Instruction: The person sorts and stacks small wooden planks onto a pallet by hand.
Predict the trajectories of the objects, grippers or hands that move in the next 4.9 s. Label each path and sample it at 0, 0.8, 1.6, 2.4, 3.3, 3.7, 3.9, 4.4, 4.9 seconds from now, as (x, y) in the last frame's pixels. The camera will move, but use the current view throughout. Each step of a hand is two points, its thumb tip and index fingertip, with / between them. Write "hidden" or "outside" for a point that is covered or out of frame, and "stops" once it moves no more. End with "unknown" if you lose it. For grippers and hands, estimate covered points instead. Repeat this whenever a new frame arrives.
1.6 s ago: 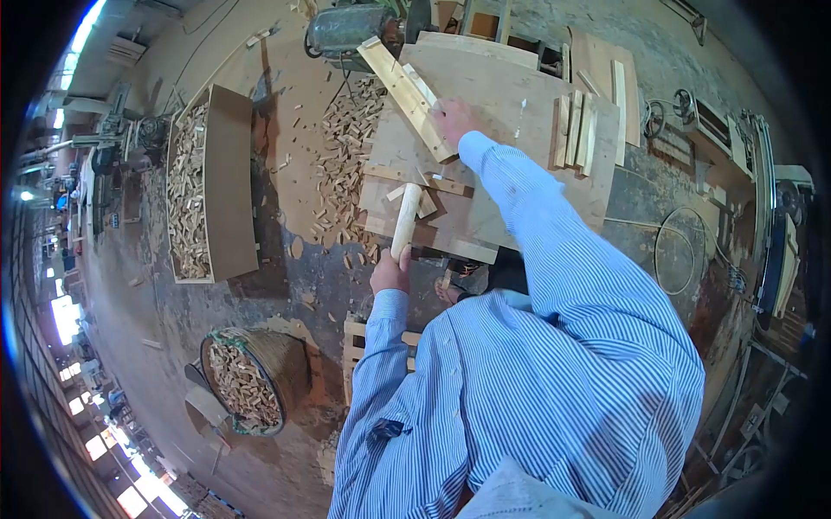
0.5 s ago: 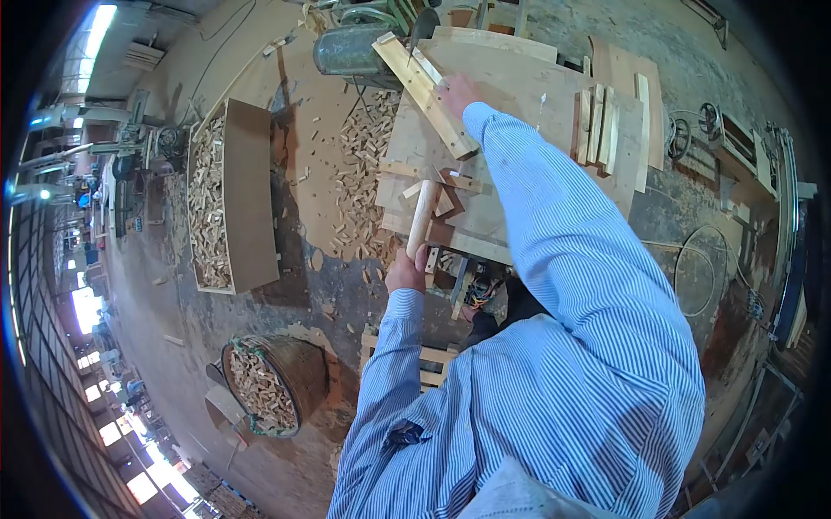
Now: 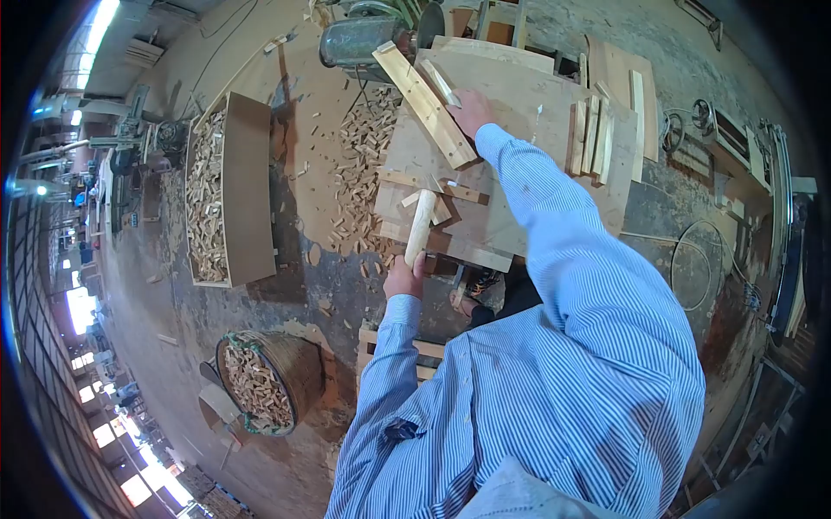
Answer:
small pale wooden plank: (441, 84) (415, 71) (441, 62) (410, 76) (425, 52) (428, 112) (376, 240) (421, 382) hidden
plywood sliding saw table with handle: (500, 151) (494, 153) (502, 130) (489, 164) (503, 120) (488, 145) (487, 165) (465, 220) (477, 217)
left hand: (422, 254)/(406, 266) (421, 257)/(407, 270) (427, 234)/(410, 247) (417, 269)/(402, 281) (427, 230)/(410, 242) (424, 240)/(407, 248) (394, 256)/(391, 251) (399, 379)/(411, 377) (190, 328)/(197, 308)
right hand: (449, 103)/(453, 98) (426, 83)/(428, 82) (455, 64)/(457, 64) (416, 86)/(422, 87) (423, 54)/(432, 56) (423, 114)/(433, 115) (387, 245)/(389, 238) (377, 321)/(377, 306) (437, 309)/(440, 295)

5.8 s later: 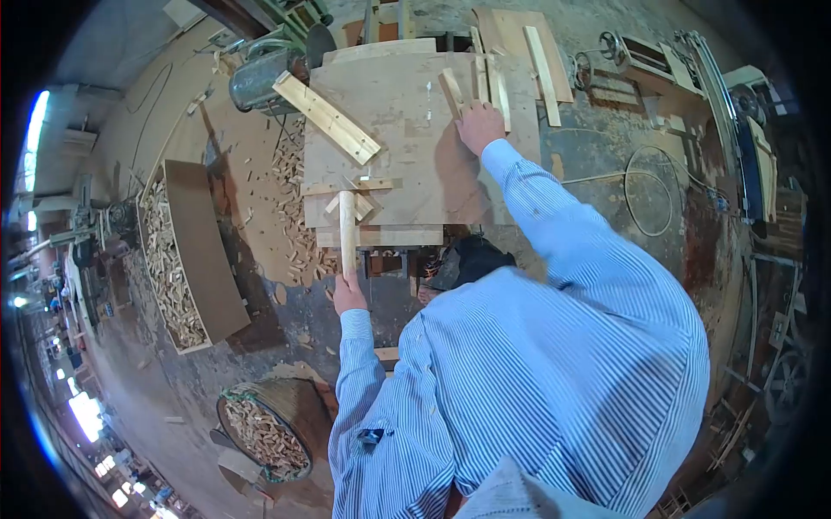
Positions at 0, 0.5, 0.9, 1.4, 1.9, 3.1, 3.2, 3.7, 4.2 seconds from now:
small pale wooden plank: (454, 93) (351, 104) (324, 99) (322, 78) (333, 79) (312, 77) (313, 74) (333, 72) (319, 99)
plywood sliding saw table with handle: (413, 143) (394, 133) (378, 138) (384, 100) (394, 102) (386, 106) (387, 99) (386, 101) (386, 133)
left hand: (348, 269)/(348, 279) (355, 255)/(347, 269) (355, 251)/(347, 266) (354, 220)/(345, 238) (355, 223)/(345, 240) (355, 230)/(345, 246) (354, 223)/(345, 240) (354, 223)/(345, 241) (356, 255)/(347, 270)
right hand: (459, 122)/(469, 116) (360, 121)/(366, 115) (328, 114)/(335, 109) (327, 88)/(335, 84) (342, 85)/(347, 84) (320, 80)/(320, 81) (320, 75)/(321, 77) (337, 66)/(342, 65) (320, 104)/(327, 104)

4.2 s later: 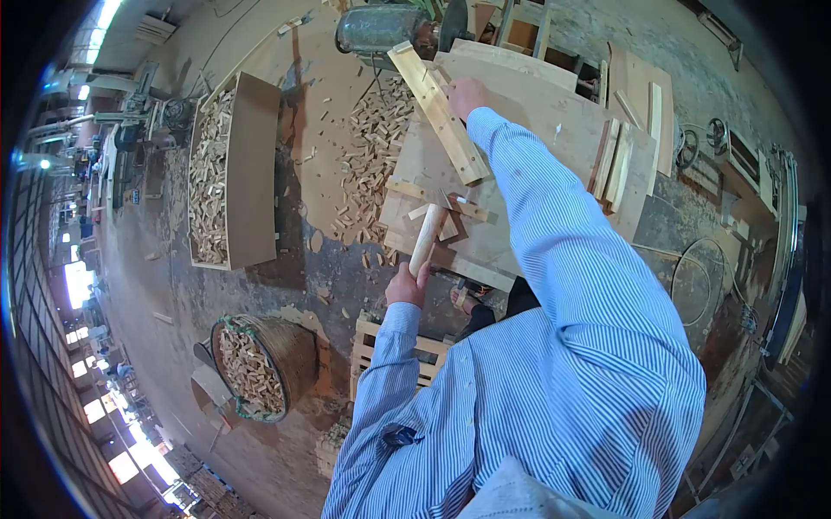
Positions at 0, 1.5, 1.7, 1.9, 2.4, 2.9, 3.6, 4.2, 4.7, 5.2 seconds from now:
small pale wooden plank: (439, 78) (463, 67) (455, 95) (397, 238) (419, 378) hidden hidden hidden hidden hidden
small pale wooden plank: (606, 158) (606, 158) (606, 158) (606, 158) (606, 158) (606, 158) (607, 142) (508, 111) (445, 88) (447, 75)
plywood sliding saw table with handle: (518, 166) (520, 130) (506, 151) (502, 178) (481, 230) (495, 215) (546, 199) (538, 185) (512, 181) (515, 163)
left hand: (427, 262)/(410, 271) (439, 231)/(421, 238) (435, 239)/(416, 244) (404, 257)/(393, 246) (402, 370)/(411, 372) (192, 305)/(194, 289) (412, 272)/(413, 280) (415, 275)/(406, 283) (430, 257)/(413, 268) (433, 243)/(418, 254)
right hand: (443, 87)/(449, 89) (453, 59)/(461, 62) (447, 106)/(454, 104) (401, 246)/(403, 234) (381, 315)/(381, 300) (457, 297)/(459, 285) (601, 185)/(609, 186) (518, 148)/(525, 143) (453, 116)/(457, 111) (458, 100)/(459, 96)

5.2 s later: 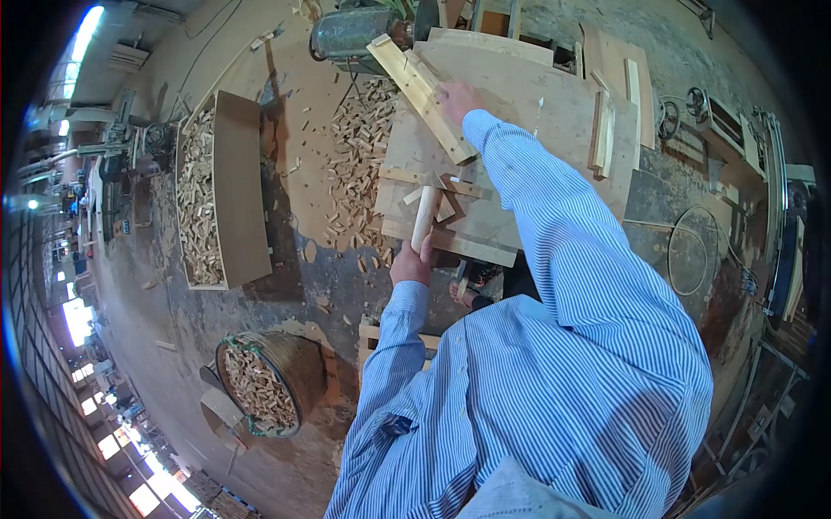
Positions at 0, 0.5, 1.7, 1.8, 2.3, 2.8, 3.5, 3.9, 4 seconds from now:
small pale wooden plank: (425, 71) (428, 53) (412, 67) (412, 64) (423, 52) (430, 67) (409, 67) (409, 50) (409, 49)
plywood sliding saw table with handle: (503, 148) (517, 115) (502, 152) (503, 147) (509, 118) (505, 141) (499, 153) (503, 129) (503, 126)
left hand: (429, 237)/(415, 250) (437, 204)/(420, 219) (428, 245)/(412, 257) (429, 240)/(413, 251) (436, 208)/(419, 221) (431, 234)/(415, 246) (426, 249)/(411, 261) (433, 221)/(418, 233) (435, 215)/(419, 229)
right hand: (439, 94)/(440, 90) (451, 66)/(447, 65) (429, 82)/(428, 82) (430, 77)/(428, 77) (442, 51)/(440, 52) (443, 76)/(448, 80) (416, 74)/(420, 76) (422, 51)/(428, 53) (422, 48)/(429, 50)

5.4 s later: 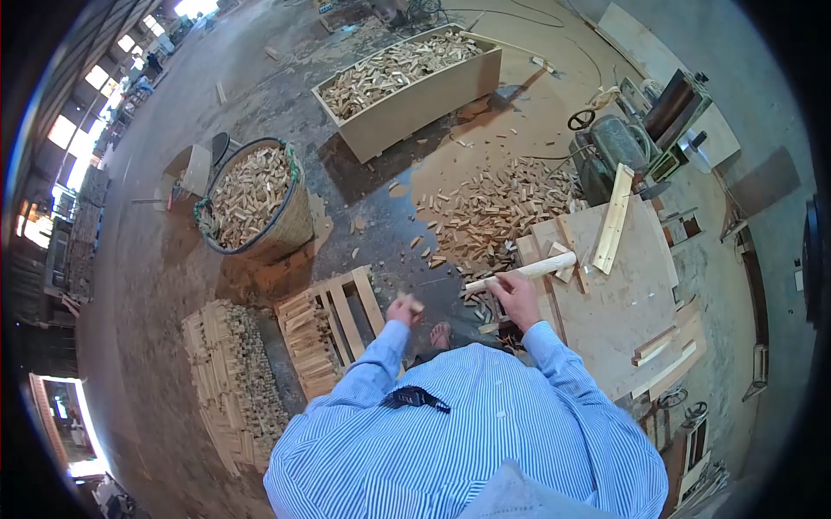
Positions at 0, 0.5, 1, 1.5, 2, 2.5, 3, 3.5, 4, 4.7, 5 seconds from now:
small pale wooden plank: (412, 306) (398, 121) hidden hidden hidden hidden hidden hidden hidden hidden hidden
small pale wooden plank: (653, 344) (653, 344) (653, 344) (652, 337) (635, 286) (616, 216) (622, 212) (633, 209) (619, 219) (621, 203) (632, 201)
plywood sliding saw table with handle: (613, 293) (610, 297) (610, 297) (612, 304) (615, 297) (612, 289) (620, 287) (636, 283) (622, 289) (621, 285) (638, 278)
left hand: (410, 293)/(411, 296) (377, 132)/(391, 134) (486, 250)/(484, 252) (520, 285)/(512, 273) (536, 282)/(522, 273) (541, 278)/(521, 269) (549, 275)/(530, 269) (570, 268)/(550, 260) (547, 276)/(528, 267) (545, 277)/(526, 270) (567, 269)/(548, 261)
right hand: (490, 287)/(496, 279) (531, 308)/(532, 307) (631, 344)/(635, 349) (642, 347)/(646, 351) (634, 301)/(637, 303) (621, 233)/(621, 236) (627, 228)/(626, 232) (641, 226)/(639, 230) (629, 236)/(629, 236) (632, 218)/(630, 217) (644, 214)/(642, 213)

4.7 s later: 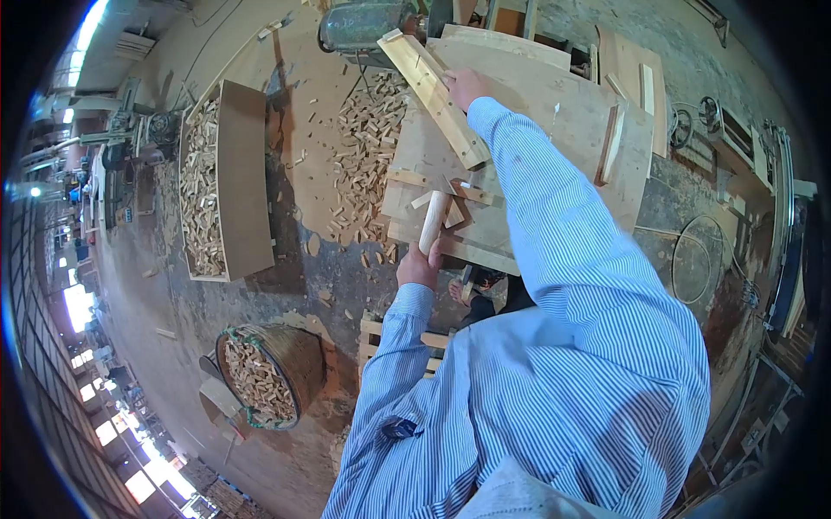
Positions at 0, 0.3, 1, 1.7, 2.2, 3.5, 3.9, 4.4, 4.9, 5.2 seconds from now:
small pale wooden plank: (428, 61) (440, 41) (449, 60) (419, 63) (433, 35) (428, 375) hidden hidden hidden hidden
small pale wooden plank: (612, 145) (612, 145) (612, 145) (612, 145) (612, 145) (612, 145) (612, 145) (612, 145) (502, 112) (443, 89)
plywood sliding saw table with handle: (513, 154) (522, 123) (519, 151) (509, 161) (523, 119) (496, 207) (496, 207) (534, 195) (531, 181) (519, 176)
left hand: (439, 242)/(421, 250) (447, 211)/(428, 221) (440, 238)/(422, 244) (435, 255)/(418, 260) (447, 213)/(429, 224) (417, 364)/(426, 363) (216, 369)/(222, 349) (408, 285)/(410, 287) (425, 276)/(415, 283) (433, 258)/(416, 268)
right hand: (445, 77)/(443, 76) (452, 54)/(449, 54) (458, 74)/(463, 67) (429, 72)/(430, 72) (438, 40)/(440, 43) (419, 331)/(416, 317) (460, 303)/(458, 290) (622, 187)/(635, 185) (516, 142)/(521, 141) (450, 109)/(456, 109)

